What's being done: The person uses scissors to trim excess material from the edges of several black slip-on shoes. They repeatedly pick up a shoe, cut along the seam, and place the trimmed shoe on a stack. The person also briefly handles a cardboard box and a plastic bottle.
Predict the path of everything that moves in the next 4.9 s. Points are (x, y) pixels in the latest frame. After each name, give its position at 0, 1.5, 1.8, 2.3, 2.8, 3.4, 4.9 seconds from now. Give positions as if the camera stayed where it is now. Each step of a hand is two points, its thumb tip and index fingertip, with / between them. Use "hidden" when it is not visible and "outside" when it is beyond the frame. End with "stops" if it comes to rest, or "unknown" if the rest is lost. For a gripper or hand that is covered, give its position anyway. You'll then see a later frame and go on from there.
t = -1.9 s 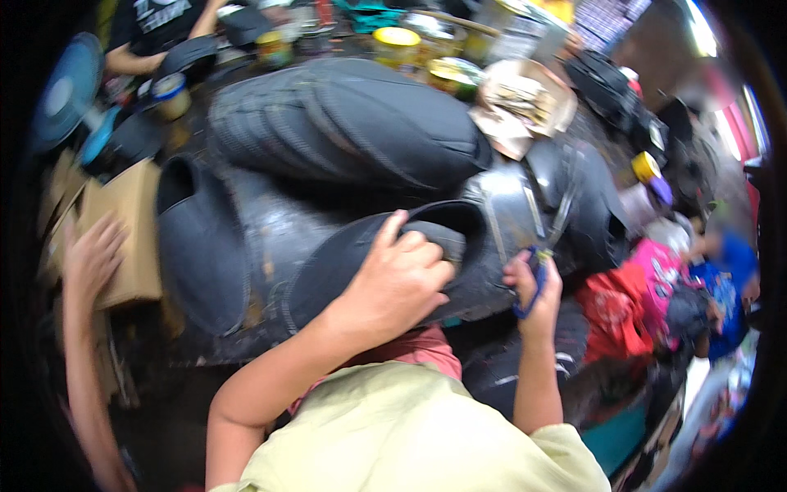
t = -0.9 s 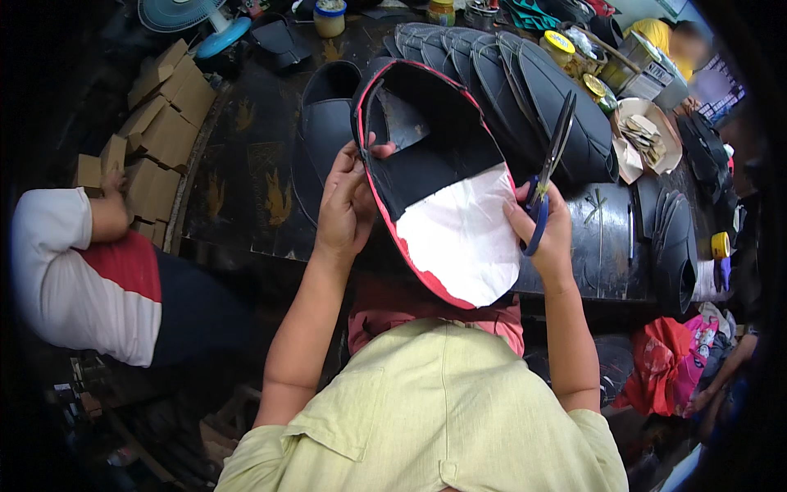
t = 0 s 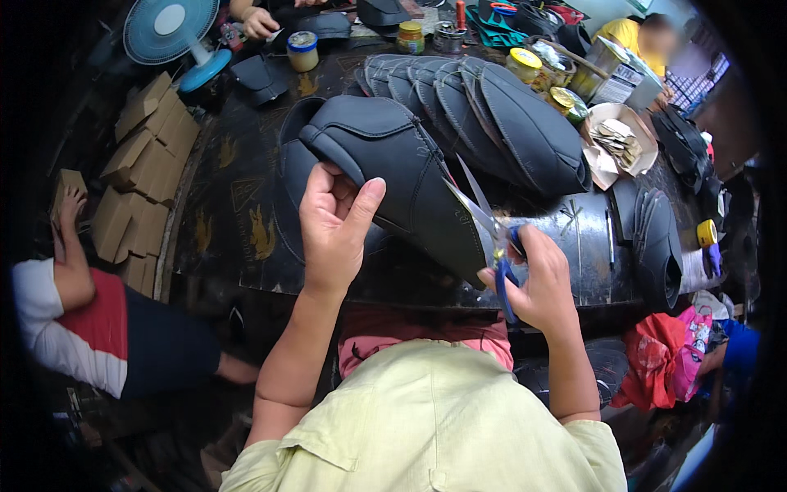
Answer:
blue-handled scissors: (498, 241) (498, 244) (552, 198) (524, 273) (478, 304) (483, 311) (471, 312)
black slip-on shoe upper: (400, 178) (396, 233) (448, 250) (395, 251) (404, 250) (420, 259) (415, 259)
left hand: (379, 181)/(364, 154) (304, 166)/(320, 169) (328, 187)/(312, 152) (333, 242)/(335, 207) (341, 260)/(354, 238) (426, 279)/(414, 274) (420, 262)/(412, 261)
right hand: (483, 271)/(515, 251) (463, 280)/(470, 263) (527, 231)/(534, 217) (506, 307)/(517, 291) (477, 323)/(479, 338) (492, 318)/(487, 354) (479, 310)/(478, 350)

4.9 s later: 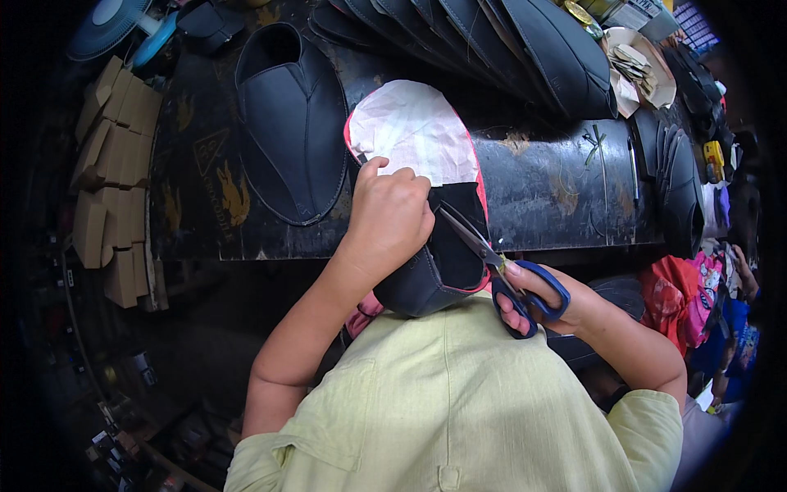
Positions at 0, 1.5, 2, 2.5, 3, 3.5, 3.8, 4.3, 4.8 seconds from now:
blue-handled scissors: (494, 260) (599, 242) (568, 262) (559, 244) (530, 211) (530, 211) (528, 209) (532, 210) (527, 221)
black slip-on shoe upper: (421, 197) (466, 189) (463, 194) (457, 198) (459, 198) (459, 201) (459, 200) (464, 201) (452, 201)
left hand: (426, 201)/(416, 200) (512, 232)/(530, 214) (487, 197)/(497, 184) (482, 203)/(494, 194) (490, 195)/(494, 189) (487, 192)/(490, 183) (482, 189)/(485, 181) (481, 163)/(479, 162) (394, 268)/(400, 260)
right hand: (504, 258)/(503, 305) (594, 261)/(616, 260) (568, 276)/(586, 266) (559, 255)/(575, 243) (561, 250)/(572, 223) (552, 241)/(559, 220) (553, 238)/(559, 218) (559, 235)/(562, 217) (544, 256)/(555, 232)

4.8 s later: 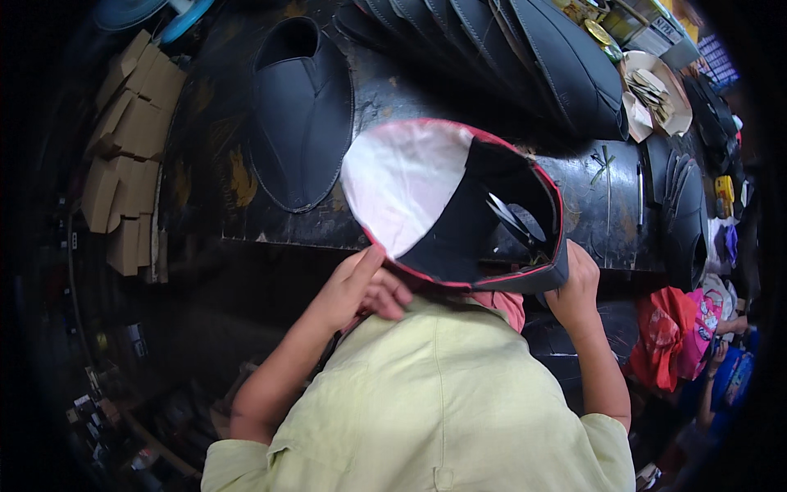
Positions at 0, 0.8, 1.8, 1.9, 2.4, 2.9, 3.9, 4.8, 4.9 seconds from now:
blue-handled scissors: (526, 235) (477, 254) (483, 233) (489, 236) (485, 246) (491, 254) (497, 259) (571, 257) (608, 246)
black slip-on shoe upper: (453, 207) (441, 203) (444, 193) (446, 191) (444, 185) (443, 190) (433, 195) (433, 182) (442, 172)
left hand: (388, 265)/(396, 259) (384, 236)/(368, 235) (400, 204)/(394, 187) (423, 218)/(430, 197) (435, 213)/(441, 203) (439, 215)/(445, 204) (426, 242)/(435, 233) (423, 201)/(422, 190) (435, 192)/(433, 183)
right hand: (539, 271)/(553, 248) (487, 291)/(490, 277) (493, 278)/(491, 283) (496, 277)/(493, 284) (528, 282)/(502, 309) (530, 282)/(507, 306) (523, 315)/(505, 302) (587, 274)/(579, 297) (610, 270)/(594, 295)

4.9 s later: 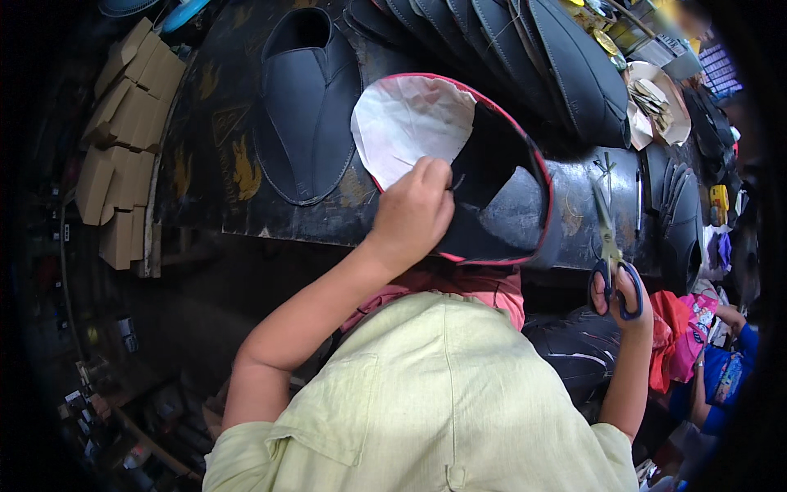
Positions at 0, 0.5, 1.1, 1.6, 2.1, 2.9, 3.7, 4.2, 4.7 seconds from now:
blue-handled scissors: (610, 250) (562, 272) (543, 251) (555, 239) (589, 210) (550, 263) (495, 259) (505, 261) (504, 290)
black slip-on shoe upper: (455, 172) (473, 180) (470, 181) (468, 172) (468, 172) (457, 194) (487, 308) (454, 273) (440, 271)
left hand: (444, 191)/(443, 182) (492, 208)/(502, 190) (493, 199)/(493, 191) (500, 221)/(497, 220) (508, 309)/(522, 299) (357, 140)/(402, 112) (456, 309)/(502, 239) (455, 290)/(454, 187) (444, 261)/(408, 172)
right hand: (611, 273)/(595, 296) (559, 301)/(587, 298) (551, 276)/(570, 258) (558, 265)/(581, 257) (570, 222)/(578, 234) (521, 254)/(516, 252) (511, 320)/(503, 287) (513, 341)/(500, 316) (488, 339)/(476, 306)

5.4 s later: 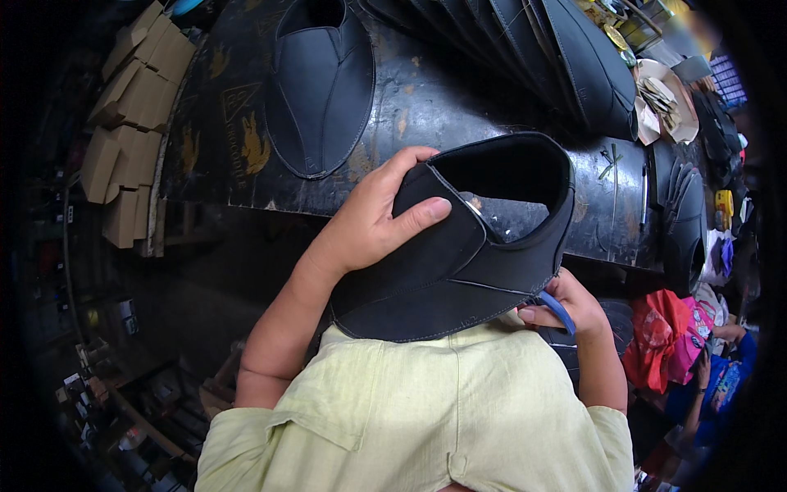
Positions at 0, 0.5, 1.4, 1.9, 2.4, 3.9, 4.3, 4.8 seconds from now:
blue-handled scissors: (516, 271) (494, 243) (505, 247) (509, 249) (510, 245) (503, 238) (501, 233) (583, 198)
black slip-on shoe upper: (453, 252) (458, 251) (461, 256) (463, 253) (459, 254) (457, 242) (457, 235) (426, 147)
left hand: (452, 219)/(439, 157) (465, 232)/(439, 155) (463, 212)/(454, 159) (465, 210)/(458, 158) (456, 195)/(448, 162) (470, 224)/(441, 149) (460, 215)/(432, 143) (414, 117)/(382, 73)
right hand: (517, 317)/(505, 296) (501, 319)/(494, 286) (513, 290)/(499, 260) (519, 290)/(506, 261) (521, 284)/(513, 255) (515, 315)/(500, 284) (511, 301)/(501, 281) (569, 217)/(589, 220)

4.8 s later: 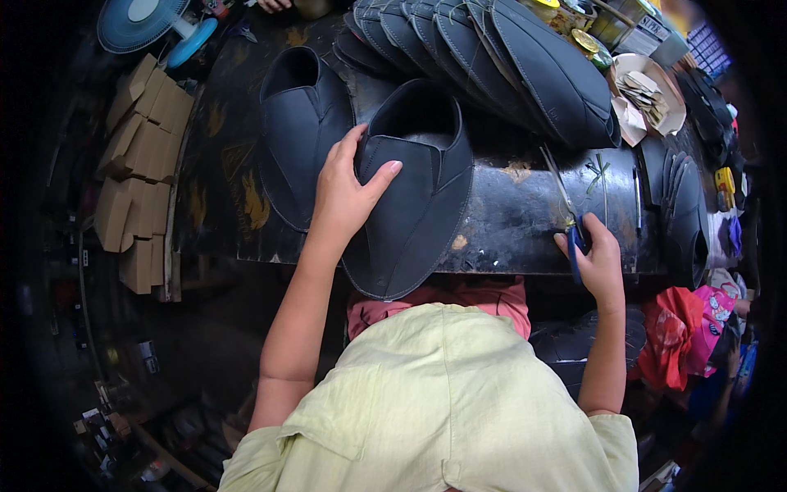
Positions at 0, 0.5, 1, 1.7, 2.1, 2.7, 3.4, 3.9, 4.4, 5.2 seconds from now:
blue-handled scissors: (572, 215) (585, 213) (584, 211) (581, 215) (638, 177) (691, 105) (625, 165) (489, 288) (517, 283) (663, 256)
black slip-on shoe upper: (409, 191) (406, 195) (423, 220) (321, 167) (218, 206) stops
black slip-on shoe upper: (553, 76) (553, 76) (553, 76) (553, 76) (553, 76) (602, 76) (542, 210) (542, 203) (546, 202) (534, 189)
left hand: (395, 164)/(361, 125) (435, 173)/(427, 148) (471, 208)/(462, 189) (323, 164)/(299, 143) (200, 161)/(190, 153) (366, 150)/(359, 113) (469, 234)/(455, 250) (448, 217)/(440, 232) (434, 272)/(442, 255) (594, 226)/(594, 200)
right hand: (560, 237)/(581, 235) (564, 221)/(580, 214) (565, 223)/(582, 211) (563, 226)/(584, 211) (611, 172)/(620, 171) (661, 102)/(665, 104) (603, 177)/(618, 178) (491, 307)/(489, 325) (508, 312)/(516, 312) (655, 261)/(636, 253)

